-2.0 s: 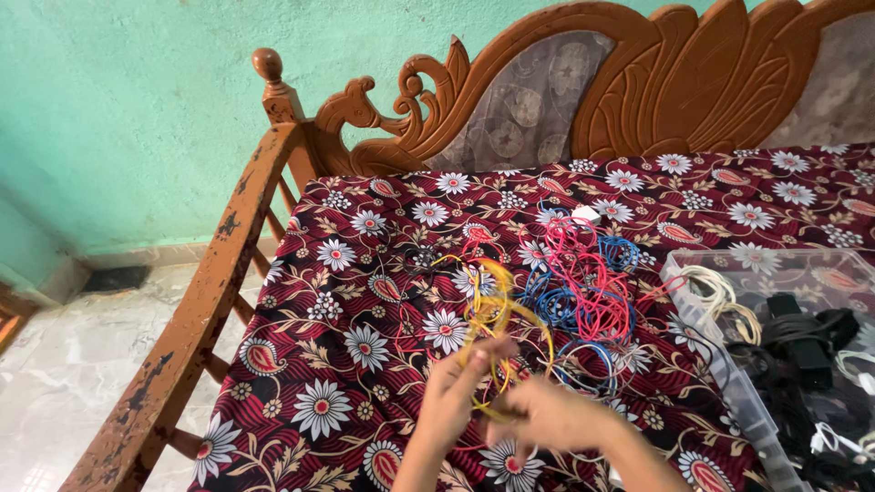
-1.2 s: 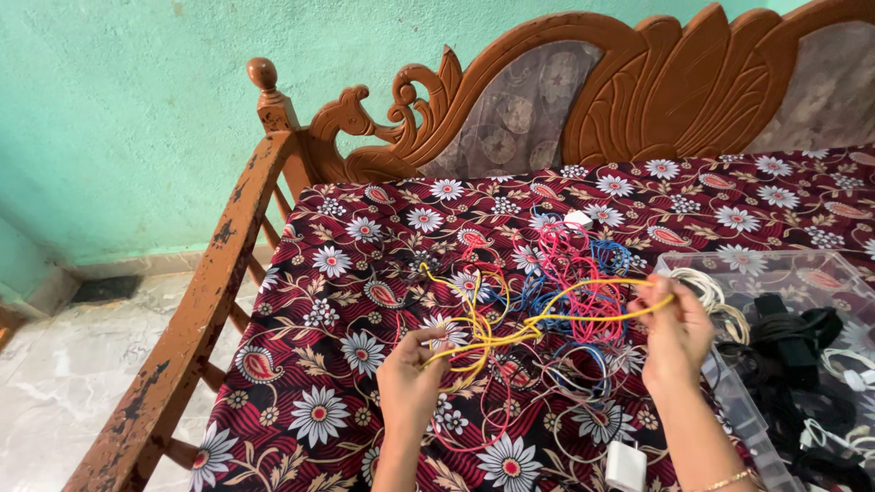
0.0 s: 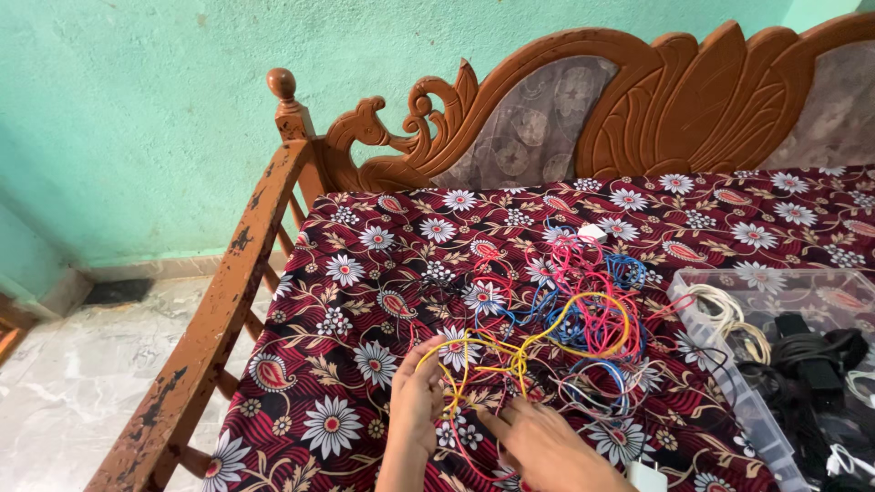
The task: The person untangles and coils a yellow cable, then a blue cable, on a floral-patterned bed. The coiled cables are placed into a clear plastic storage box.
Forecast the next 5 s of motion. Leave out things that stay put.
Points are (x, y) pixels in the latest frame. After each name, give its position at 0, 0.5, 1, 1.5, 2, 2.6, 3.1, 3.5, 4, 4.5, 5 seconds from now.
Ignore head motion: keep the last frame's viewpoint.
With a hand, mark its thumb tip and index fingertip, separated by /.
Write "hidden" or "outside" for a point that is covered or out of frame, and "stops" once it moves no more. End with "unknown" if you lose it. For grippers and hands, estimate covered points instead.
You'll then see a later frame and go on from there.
yellow cable: (514, 358) (540, 344) (536, 374) (494, 367) (523, 358) (514, 374) (494, 384) (514, 367) (539, 405) (463, 392) (527, 362)
left hand: (433, 357)/(440, 342) (445, 365)/(436, 343) (512, 377)/(515, 367) (409, 345)/(416, 338) (442, 363)/(433, 341) (499, 381)/(496, 376) (512, 380)/(508, 383) (489, 375)/(478, 369) (538, 417)/(560, 419) (436, 353)/(431, 319) (489, 370)/(502, 366)
right hand: (504, 453)/(476, 413) (692, 312)/(664, 302) (547, 351)/(534, 322) (547, 415)/(538, 416) (585, 346)/(584, 367) (622, 312)/(620, 306) (546, 382)/(525, 361) (565, 346)/(569, 345) (603, 313)/(603, 314) (462, 429)/(461, 411) (604, 343)/(591, 356)

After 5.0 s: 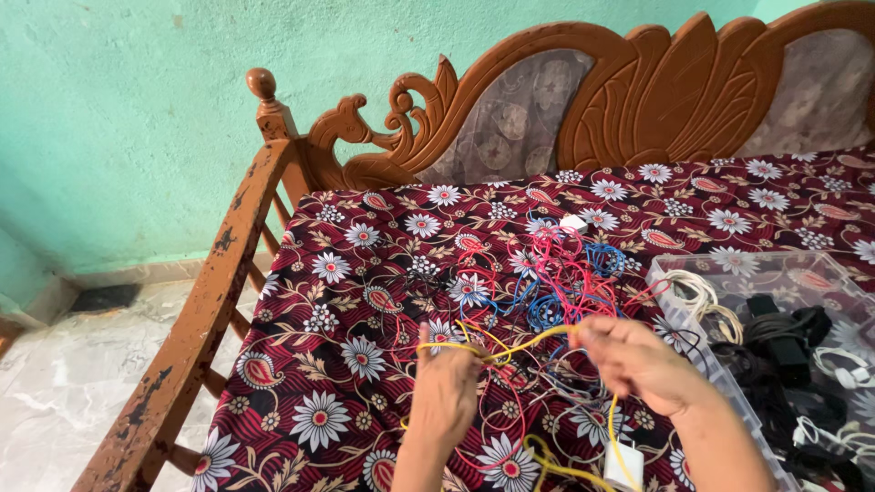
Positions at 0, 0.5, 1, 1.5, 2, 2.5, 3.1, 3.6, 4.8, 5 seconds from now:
yellow cable: (509, 353) (479, 367) (473, 381) (534, 384) (444, 371) (487, 357) (520, 365) (502, 360) (518, 371) (508, 364)
left hand: (472, 362)/(484, 357) (438, 368)/(437, 349) (389, 341)/(407, 337) (524, 398)/(561, 391) (367, 352)/(377, 317) (483, 366)/(490, 336) (487, 376)/(510, 397) (445, 374)/(461, 400) (536, 397)/(530, 389) (518, 389)/(518, 388)
right hand: (582, 332)/(570, 344) (465, 399)/(458, 380) (522, 390)/(522, 388) (563, 306)/(558, 298) (454, 409)/(468, 411) (523, 382)/(530, 370) (564, 325)/(597, 332) (612, 296)/(639, 308) (565, 390)/(560, 386) (596, 351)/(593, 343)

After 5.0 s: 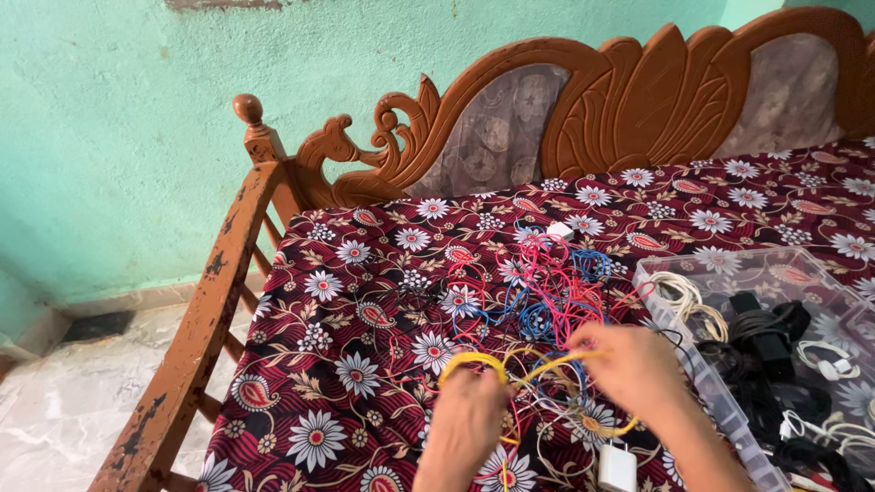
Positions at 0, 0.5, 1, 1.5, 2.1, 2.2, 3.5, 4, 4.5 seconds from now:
yellow cable: (492, 369) (464, 351) (487, 355) (507, 397) (410, 395) (411, 404) (482, 369) (458, 348) (507, 373)
left hand: (502, 392)/(502, 391) (456, 365)/(450, 363) (483, 379)/(494, 391) (444, 389)/(468, 405) (319, 381)/(339, 377) (354, 374)/(373, 372) (512, 410)/(511, 394) (451, 372)/(474, 380) (500, 395)/(514, 420)
right hand: (577, 352)/(574, 344) (686, 249)/(688, 258) (527, 306)/(494, 296) (510, 346)/(513, 354) (503, 452)/(504, 446) (514, 479)/(505, 472) (494, 393)/(502, 380) (490, 397)/(486, 386) (553, 347)/(536, 327)

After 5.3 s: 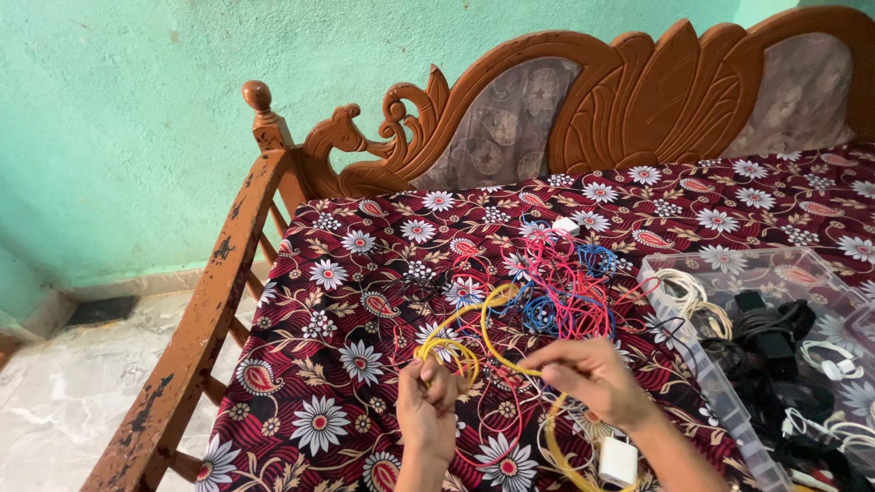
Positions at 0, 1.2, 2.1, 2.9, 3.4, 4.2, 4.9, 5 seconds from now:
yellow cable: (465, 348) (496, 383) (449, 357) (418, 373) (518, 389) (519, 387) (478, 364) (459, 354)
left hand: (415, 362)/(428, 382) (462, 375)/(463, 404) (466, 364)/(483, 374) (375, 359)/(391, 350) (505, 389)/(528, 416) (493, 379)/(514, 393) (445, 349)/(454, 351) (424, 346)/(439, 350)
right hand: (566, 371)/(536, 366) (564, 327)/(565, 288) (505, 431)/(510, 424) (489, 436)/(491, 431) (540, 379)/(517, 355) (519, 376)/(521, 374) (546, 389)/(539, 389) (562, 384)/(555, 385)

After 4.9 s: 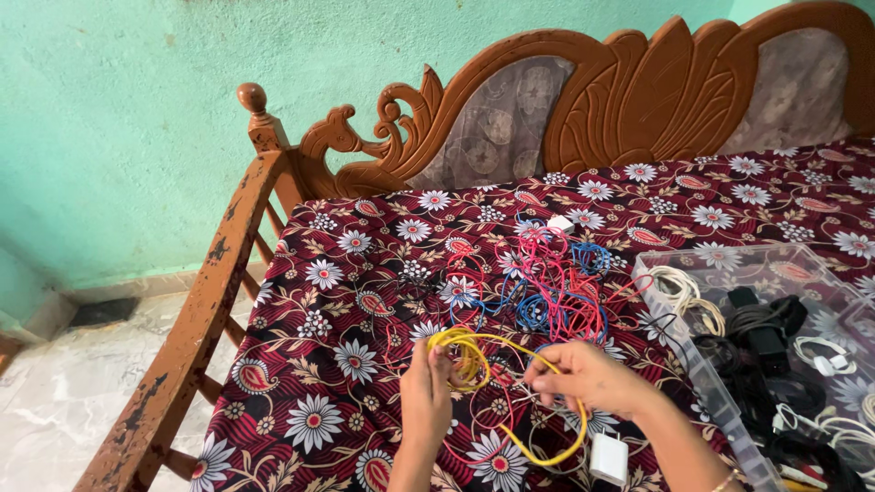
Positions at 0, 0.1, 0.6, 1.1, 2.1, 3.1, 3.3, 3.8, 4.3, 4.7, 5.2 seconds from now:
yellow cable: (470, 361) (451, 352) (475, 372) (492, 367) (475, 347) (433, 351) (439, 350) (446, 356) (422, 355) (427, 356) (460, 369)
left hand: (436, 347)/(446, 349) (416, 344)/(431, 348) (434, 354)/(456, 367) (455, 355)/(479, 364) (449, 358)/(463, 362) (396, 350)/(416, 350) (399, 349)/(420, 350) (404, 351)/(423, 354) (377, 358)/(398, 355) (385, 355)/(406, 357) (422, 364)/(442, 366)
right hand: (537, 385)/(531, 386) (554, 380)/(547, 382) (566, 311)/(542, 297) (513, 337)/(494, 327) (471, 373)/(468, 357) (531, 401)/(516, 346) (513, 397)/(499, 373) (481, 382)/(473, 364) (455, 400)/(453, 360) (482, 371)/(476, 350) (479, 390)/(465, 363)

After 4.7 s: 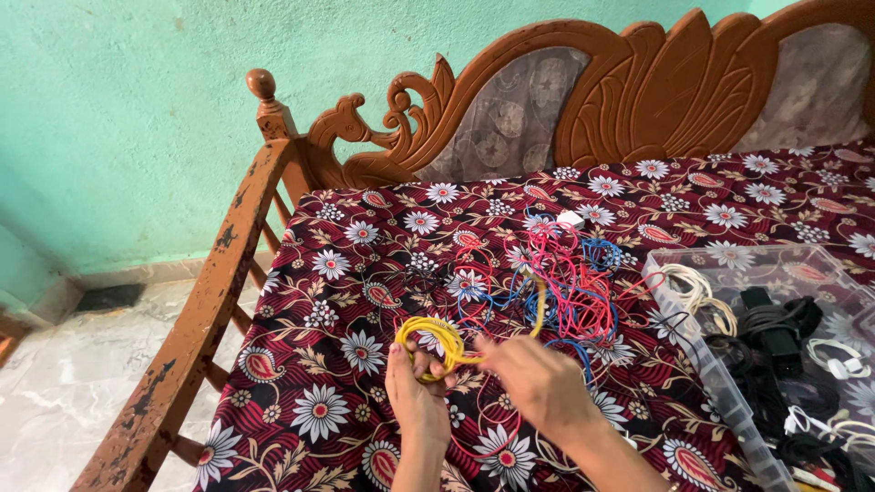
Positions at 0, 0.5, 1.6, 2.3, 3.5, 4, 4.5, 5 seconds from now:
yellow cable: (433, 348) (467, 362) (488, 349) (500, 353) (479, 345) (460, 330) (469, 335) (496, 346)
left hand: (391, 346)/(412, 349) (428, 356)/(449, 359) (466, 358)/(448, 332) (476, 356)/(467, 348) (446, 344)/(443, 332) (434, 341)/(444, 338) (463, 360)/(468, 353) (502, 374)/(498, 362)
right hand: (490, 365)/(484, 343) (486, 383)/(472, 356) (507, 339)/(511, 308) (500, 350)/(502, 306) (505, 375)/(495, 324) (507, 362)/(495, 342) (503, 348)/(498, 337) (504, 342)/(507, 321)

